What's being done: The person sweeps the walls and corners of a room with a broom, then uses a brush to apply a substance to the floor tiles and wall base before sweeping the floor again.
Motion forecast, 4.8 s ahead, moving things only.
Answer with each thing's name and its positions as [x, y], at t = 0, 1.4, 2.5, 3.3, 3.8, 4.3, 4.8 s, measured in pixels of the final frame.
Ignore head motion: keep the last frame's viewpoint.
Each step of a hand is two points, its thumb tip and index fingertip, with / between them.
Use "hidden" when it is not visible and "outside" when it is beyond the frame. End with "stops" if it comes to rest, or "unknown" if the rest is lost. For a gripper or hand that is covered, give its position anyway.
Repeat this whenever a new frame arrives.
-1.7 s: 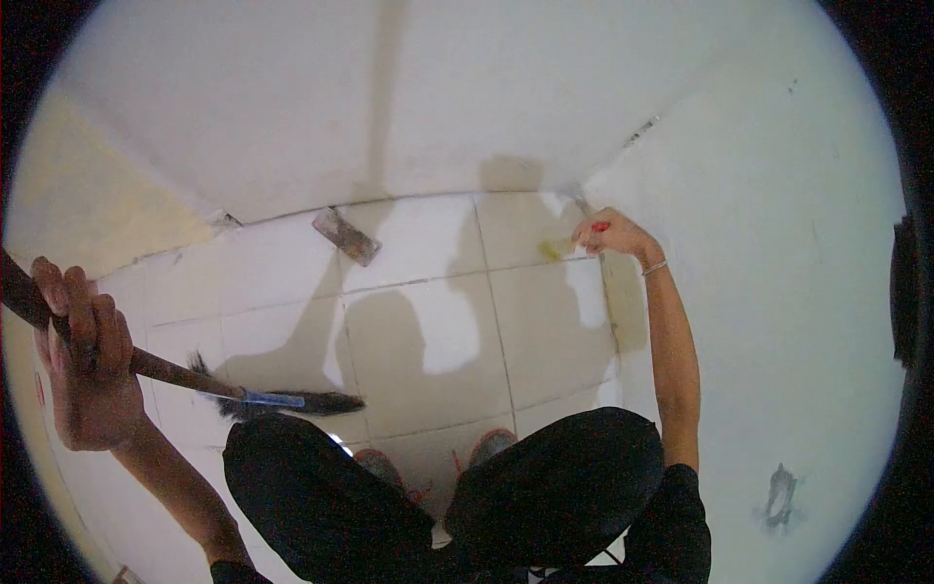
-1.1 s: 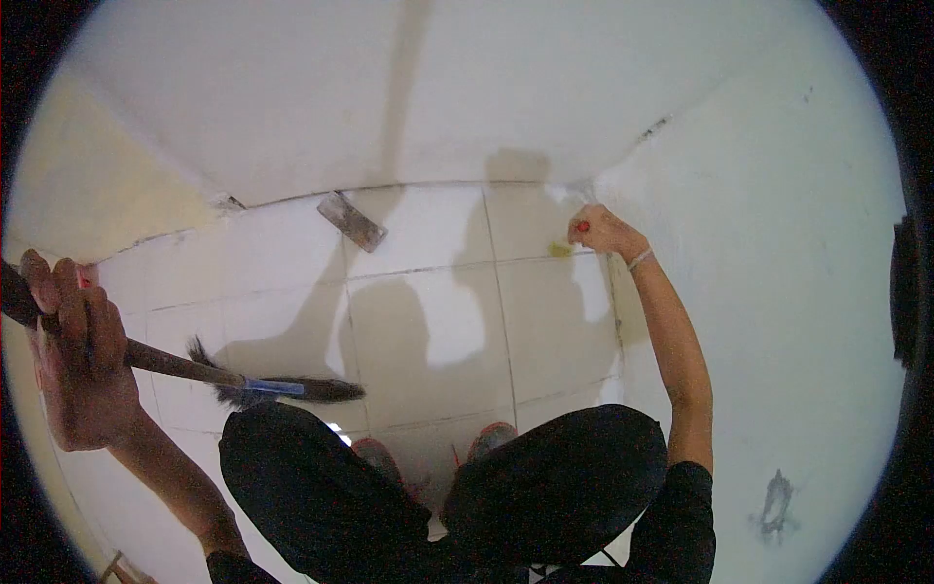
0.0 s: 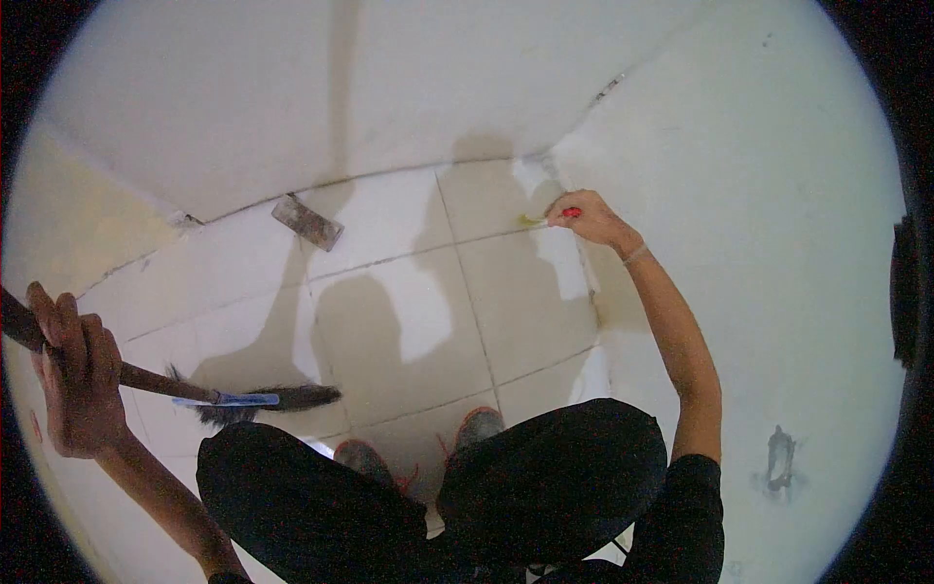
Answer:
broom with wooden handle and blue head: [149, 381] [182, 359] [130, 362] [107, 339] [108, 298] [84, 314] [64, 344]
small paintbrush with red handle: [547, 219] [591, 540] [607, 315] [559, 205] [523, 199] [392, 215] [354, 214]
left hand: [47, 353]/[47, 299] [92, 263]/[104, 207] [140, 375]/[138, 361] [130, 364]/[136, 347] [109, 330]/[142, 315] [76, 332]/[114, 339] [71, 359]/[98, 356]
right hand: [559, 222]/[557, 221] [604, 529]/[600, 530] [602, 289]/[608, 301] [559, 187]/[562, 198] [528, 190]/[526, 201] [402, 207]/[399, 213] [364, 200]/[369, 210]

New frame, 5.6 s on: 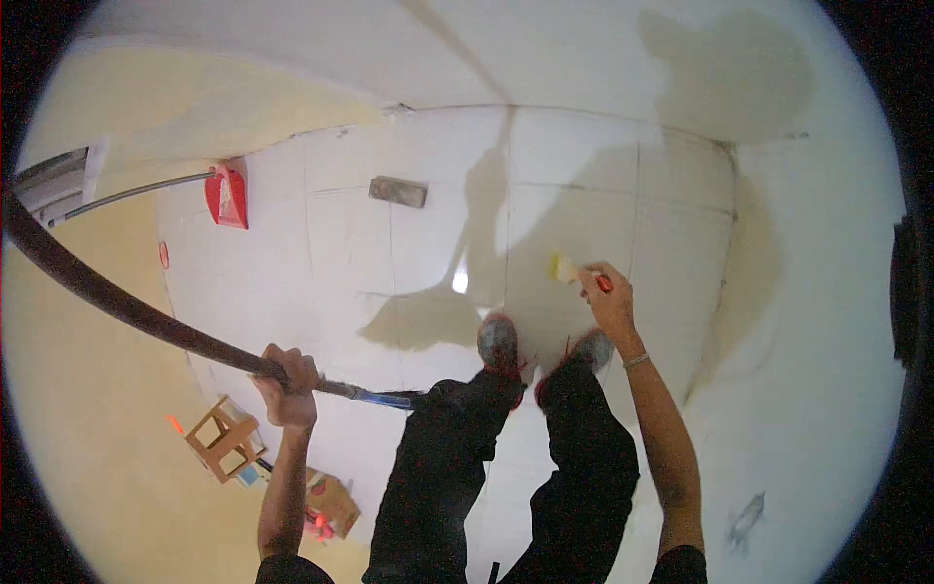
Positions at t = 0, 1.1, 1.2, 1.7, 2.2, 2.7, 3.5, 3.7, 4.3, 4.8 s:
broom with wooden handle and blue head: [233, 356] outside outside outside outside [460, 513] hidden outside [518, 578] [734, 564]
small paintbrush with red handle: [578, 274] [248, 354] stops
left hand: [261, 380]/[283, 375] [421, 544]/[417, 529] [451, 540]/[441, 524] [652, 576]/[621, 567] [578, 498]/[567, 488] [495, 287]/[486, 282] [685, 335]/[656, 323] [563, 379]/[546, 372] [491, 383]/[479, 373] [642, 313]/[609, 308]

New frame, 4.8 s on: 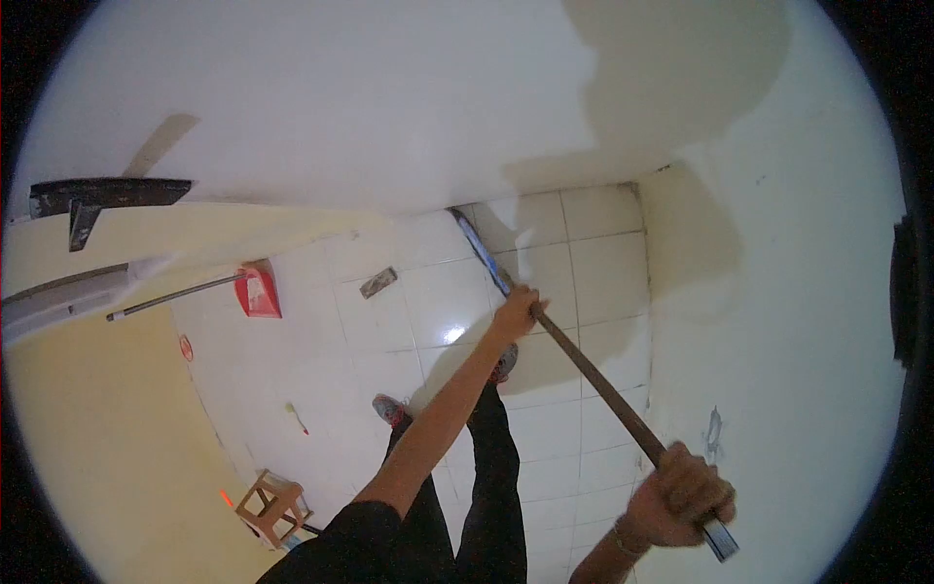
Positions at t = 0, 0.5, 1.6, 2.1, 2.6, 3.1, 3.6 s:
broom with wooden handle and blue head: [576, 358] [634, 334] [593, 540] [593, 508] [601, 388] [596, 385] [579, 423]
left hand: [544, 304]/[531, 307] [607, 270]/[595, 270] [581, 542]/[594, 529] [471, 365]/[469, 352] [390, 368]/[390, 366] [362, 361]/[364, 357] [352, 380]/[355, 377]
right hand: [734, 484]/[691, 507] [725, 487]/[687, 502] outside [581, 527]/[574, 525] [589, 467]/[570, 466] [588, 436]/[569, 432] [576, 524]/[548, 513]

